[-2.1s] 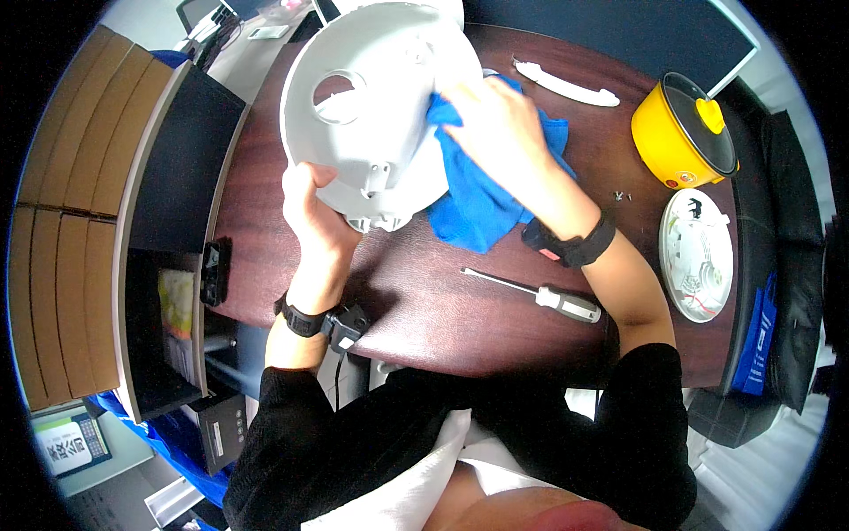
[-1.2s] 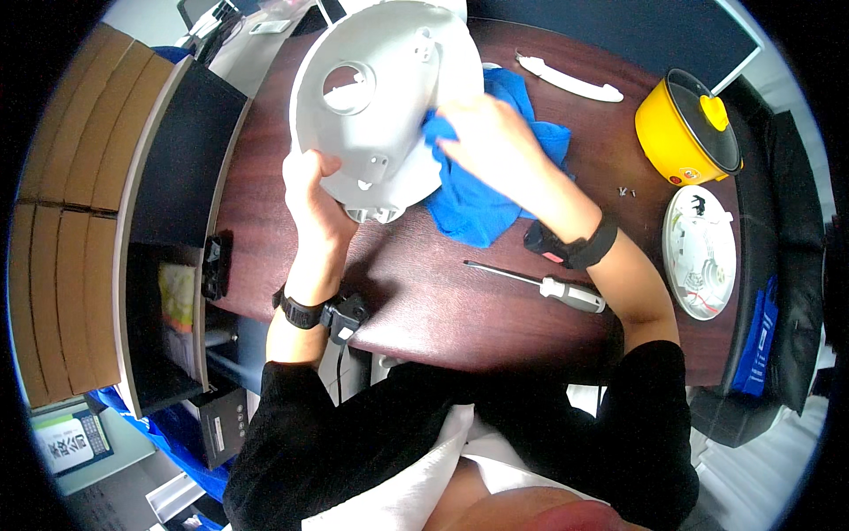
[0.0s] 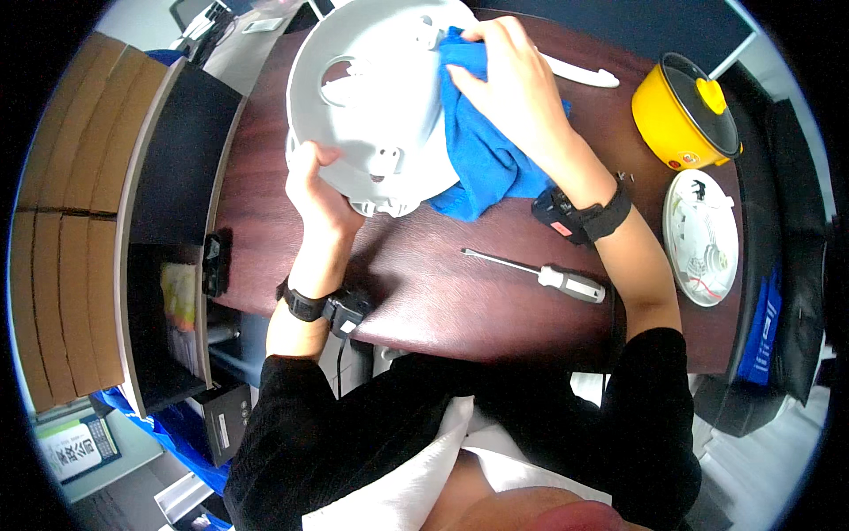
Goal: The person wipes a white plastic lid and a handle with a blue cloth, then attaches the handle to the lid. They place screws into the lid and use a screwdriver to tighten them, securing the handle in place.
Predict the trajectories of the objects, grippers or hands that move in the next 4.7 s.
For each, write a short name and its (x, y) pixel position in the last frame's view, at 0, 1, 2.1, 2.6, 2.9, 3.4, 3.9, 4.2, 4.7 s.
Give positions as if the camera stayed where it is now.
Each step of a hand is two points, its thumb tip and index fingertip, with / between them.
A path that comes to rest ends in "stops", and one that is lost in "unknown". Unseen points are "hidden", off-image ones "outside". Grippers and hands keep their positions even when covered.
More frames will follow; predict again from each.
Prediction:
white plastic lid with hole: (382, 101) (381, 107) (359, 97) (364, 92) (344, 95) (355, 93) (340, 93) (350, 91) (352, 94)
blue cloth: (484, 146) (488, 156) (476, 163) (459, 173) (470, 151) (457, 159) (465, 159) (480, 134) (462, 151)
left hand: (326, 147)/(334, 114) (321, 145)/(332, 111) (295, 133)/(309, 115) (313, 144)/(317, 143) (294, 144)/(309, 139) (290, 140)/(305, 138) (279, 137)/(290, 138) (293, 140)/(295, 141) (289, 133)/(299, 99)
right hand: (454, 68)/(469, 32) (466, 82)/(458, 57) (461, 128)/(427, 92) (455, 147)/(422, 141) (434, 144)/(399, 104) (436, 134)/(410, 98) (462, 121)/(435, 77) (428, 164)/(400, 133) (459, 92)/(458, 50)

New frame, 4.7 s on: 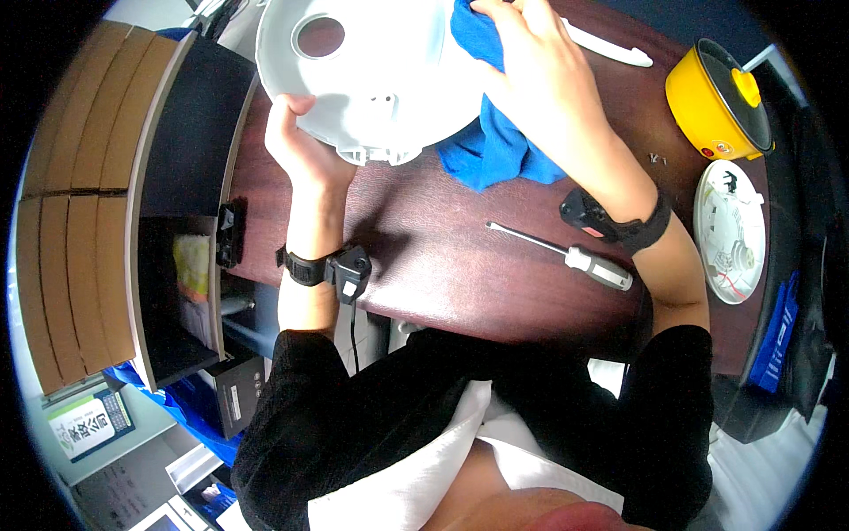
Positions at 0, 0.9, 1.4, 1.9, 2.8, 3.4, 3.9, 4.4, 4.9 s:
white plastic lid with hole: (371, 58) (386, 61) (389, 60) (402, 62) (400, 60) (397, 59) (308, 102) (298, 153) (318, 108)
blue cloth: (491, 119) (501, 140) (505, 128) (517, 113) (511, 105) (497, 114) (602, 55) (628, 66) (624, 65)
left hand: (304, 98)/(315, 64) (321, 98)/(334, 60) (319, 107)/(330, 67) (332, 101)/(343, 68) (328, 104)/(336, 75) (314, 100)/(334, 60) (233, 154)/(244, 127) (239, 188)/(253, 161) (256, 139)/(270, 131)
right hand: (488, 57)/(487, 13) (470, 89)/(456, 61) (460, 68)/(464, 34) (492, 39)/(496, 5) (441, 122)/(421, 95) (434, 123)/(386, 103) outside unknown

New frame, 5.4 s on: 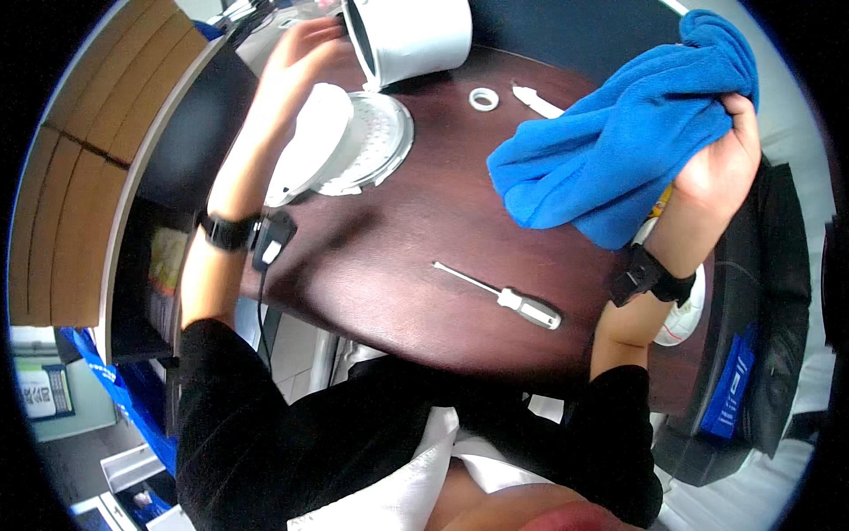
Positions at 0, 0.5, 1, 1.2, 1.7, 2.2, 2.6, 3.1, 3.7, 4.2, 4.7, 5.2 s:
blue cloth: (624, 141) (631, 138) (621, 134) (580, 116) (521, 125) (522, 122) (502, 125) (500, 125) (516, 127) (538, 129) (522, 135) (513, 142)
curved white plastic handle: (547, 108) (558, 114) (531, 52) (518, 42) (491, 56) (488, 51) (494, 48) (498, 47) (482, 59) (505, 72) (498, 81) (490, 107)
left hand: (341, 49)/(342, 29) (535, 111)/(547, 96) (527, 78)/(520, 77) (503, 88)/(492, 71) (486, 98)/(480, 65) (476, 98)/(473, 66) (476, 99)/(464, 71) (473, 100)/(466, 76) (486, 112)/(493, 74) (499, 128)/(513, 77) (491, 135)/(499, 84) (493, 142)/(509, 101)
right hand: (728, 83)/(699, 54) (713, 84)/(699, 57) (689, 73)/(689, 55) (615, 46)/(619, 22) (498, 60)/(512, 33) (506, 56)/(518, 32) (461, 100)/(471, 66) (466, 95)/(478, 60) (493, 61)/(507, 37) (536, 43)/(548, 22) (507, 59)/(529, 41) (496, 68)/(522, 57)

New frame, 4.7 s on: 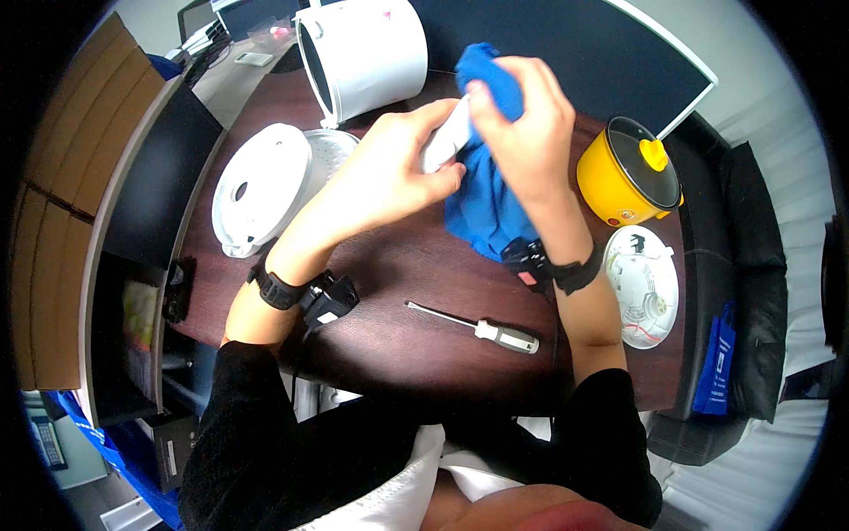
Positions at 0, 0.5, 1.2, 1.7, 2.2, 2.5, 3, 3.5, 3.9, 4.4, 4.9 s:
blue cloth: (484, 173) (476, 180) (500, 173) (475, 176) (498, 178) (482, 176) (530, 186) (512, 172) (506, 157) (480, 154) (492, 162)
curved white plastic handle: (459, 122) (452, 148) (473, 126) (465, 122) (479, 144) (464, 153) (506, 168) (491, 111) (461, 74) (450, 75) (447, 74)
left hand: (453, 175)/(457, 119) (455, 180)/(468, 135) (472, 175)/(478, 121) (462, 171)/(463, 133) (469, 184)/(472, 144) (464, 185)/(464, 148) (473, 235)/(495, 167) (475, 174)/(466, 170) (408, 84)/(405, 158) (411, 82)/(405, 149) (413, 82)/(403, 147)
right hand: (465, 93)/(487, 72) (455, 104)/(480, 90) (500, 82)/(520, 69) (453, 114)/(484, 91) (483, 79)/(511, 74) (466, 88)/(498, 77) (548, 60)/(549, 62) (581, 48)/(558, 41) (539, 58)/(582, 42) (462, 98)/(485, 66) (482, 74)/(504, 45)

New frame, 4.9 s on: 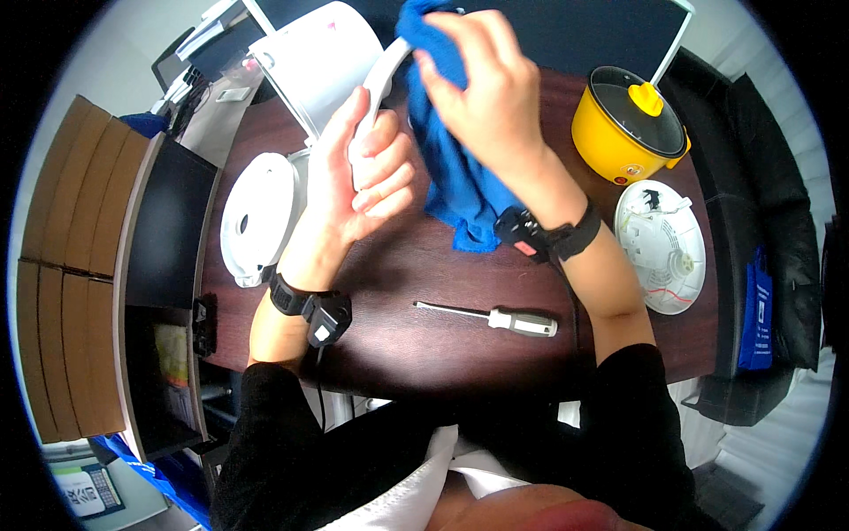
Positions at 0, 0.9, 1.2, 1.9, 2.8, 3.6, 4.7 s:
blue cloth: (454, 146) (473, 140) (461, 146) (461, 148) (436, 167) (465, 164) (442, 185)
curved white plastic handle: (382, 70) (391, 72) (385, 75) (392, 80) (351, 81) (321, 81) (300, 89)
left hand: (353, 88)/(358, 155) (353, 88)/(362, 157) (349, 87)/(356, 156) (356, 86)/(364, 155) (320, 80)/(376, 76) (287, 73)/(336, 106) (265, 79)/(309, 115)
right hand: (419, 59)/(427, 23) (447, 54)/(448, 18) (428, 60)/(424, 27) (408, 100)/(414, 66) (388, 132)/(373, 83) (436, 109)/(420, 92) (410, 142)/(395, 120)

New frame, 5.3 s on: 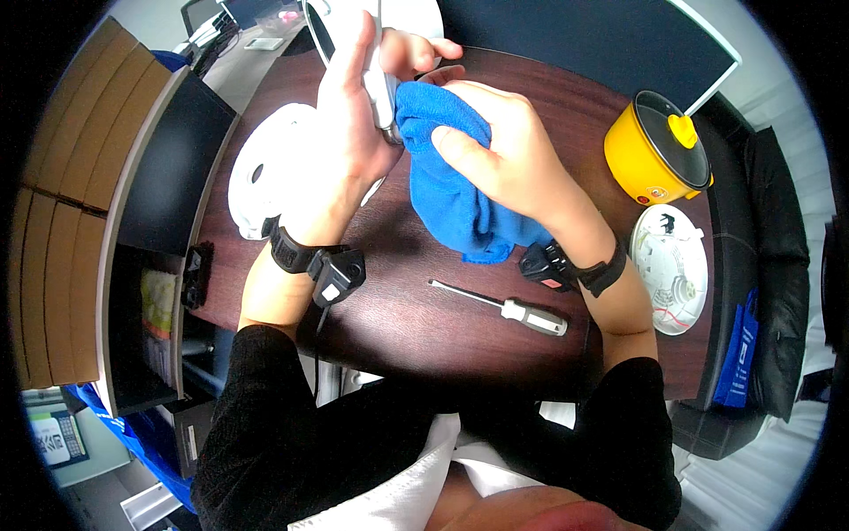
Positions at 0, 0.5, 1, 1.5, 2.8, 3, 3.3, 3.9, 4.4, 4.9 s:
blue cloth: (462, 183) (466, 192) (526, 172) (551, 150) (535, 137) (515, 131) (491, 146) (480, 142) (490, 145) (472, 173)
curved white plastic handle: (373, 40) (381, 41) (406, 39) (415, 40) (318, 50) (408, 64) (417, 68) (413, 64) (438, 94) (420, 80)
left hand: (342, 19)/(378, 69) (345, 26)/(415, 52) (390, 33)/(393, 39) (399, 71)/(394, 77) (332, 31)/(354, 45) (407, 49)/(432, 69) (424, 60)/(431, 76) (424, 64)/(411, 69) (450, 66)/(461, 94) (428, 53)/(439, 91)
right hand: (435, 138)/(428, 107) (409, 160)/(414, 107) (490, 134)/(470, 119) (553, 60)/(521, 58) (555, 28)/(588, 27) (522, 36)/(551, 22) (465, 91)/(477, 55) (460, 87)/(473, 41) (504, 54)/(523, 30) (448, 113)/(452, 83)

